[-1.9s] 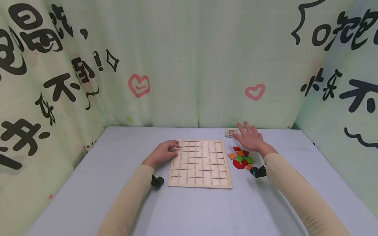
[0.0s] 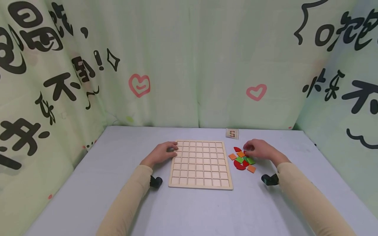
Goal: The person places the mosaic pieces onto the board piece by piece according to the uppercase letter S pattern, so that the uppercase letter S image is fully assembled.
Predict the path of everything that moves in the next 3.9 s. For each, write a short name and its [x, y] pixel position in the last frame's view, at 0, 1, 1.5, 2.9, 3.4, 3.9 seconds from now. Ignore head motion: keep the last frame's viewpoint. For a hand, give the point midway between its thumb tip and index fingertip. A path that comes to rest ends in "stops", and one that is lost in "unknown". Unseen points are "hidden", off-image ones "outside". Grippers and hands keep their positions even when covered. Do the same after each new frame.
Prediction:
red quarter-circle mosaic piece: [246, 153] [246, 152] [244, 150] [218, 145] [208, 147] [206, 148]
right hand: [247, 151] [249, 150] [247, 151] [220, 145] [210, 147] [209, 147]

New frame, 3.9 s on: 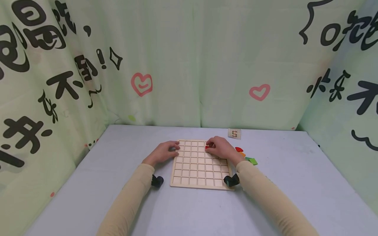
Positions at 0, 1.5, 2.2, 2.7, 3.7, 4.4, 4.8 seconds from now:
orange square mosaic piece: [243, 155] [243, 155] [243, 155] [241, 155] [244, 149] [245, 148] [243, 145]
right hand: [211, 147] [222, 145] [242, 146] [245, 151] [245, 148] [246, 148] [244, 144]

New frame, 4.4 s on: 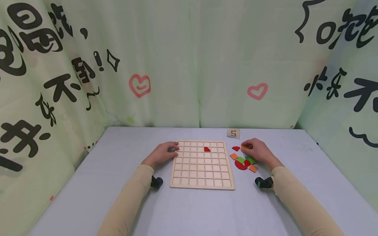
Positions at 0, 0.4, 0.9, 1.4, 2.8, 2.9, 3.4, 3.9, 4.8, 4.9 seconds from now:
orange square mosaic piece: [244, 147] [242, 144] [222, 142] [206, 147] [200, 150] stops
right hand: [245, 147] [243, 143] [224, 141] [209, 146] [204, 148] [204, 148] [204, 148] [204, 148] [219, 139] [228, 139]

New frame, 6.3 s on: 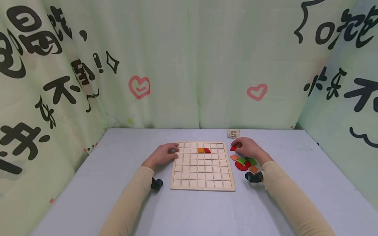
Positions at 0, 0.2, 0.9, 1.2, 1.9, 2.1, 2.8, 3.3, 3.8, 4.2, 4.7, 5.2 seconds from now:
red quarter-circle mosaic piece: [234, 149] [233, 149] [232, 148] [231, 148] [215, 145] [208, 148] [197, 149] [197, 150] [194, 150] stops
right hand: [237, 147] [236, 147] [235, 148] [235, 146] [218, 145] [212, 146] [202, 147] [201, 148] [199, 149] stops

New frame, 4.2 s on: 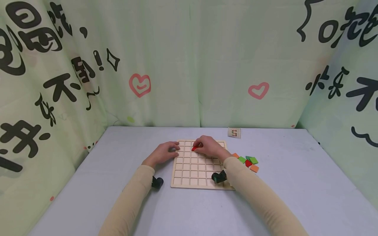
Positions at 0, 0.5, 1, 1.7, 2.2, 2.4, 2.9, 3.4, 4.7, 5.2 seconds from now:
green square mosaic piece: [242, 159] [242, 159] [242, 159] [242, 159] [242, 159] [242, 159] [242, 159] [242, 160] [240, 152] [240, 150]
right hand: [199, 148] [199, 148] [199, 148] [199, 148] [203, 146] [211, 145] [238, 149] [244, 156] [243, 152] [243, 151]

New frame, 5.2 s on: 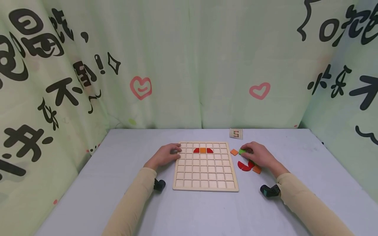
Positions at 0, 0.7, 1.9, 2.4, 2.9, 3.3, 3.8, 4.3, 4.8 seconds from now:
green square mosaic piece: [242, 151] [232, 146] [202, 155] [198, 156] stops
right hand: [245, 151] [236, 145] [206, 154] [202, 155] [200, 155] [200, 154] [200, 154] [215, 150] [235, 150]

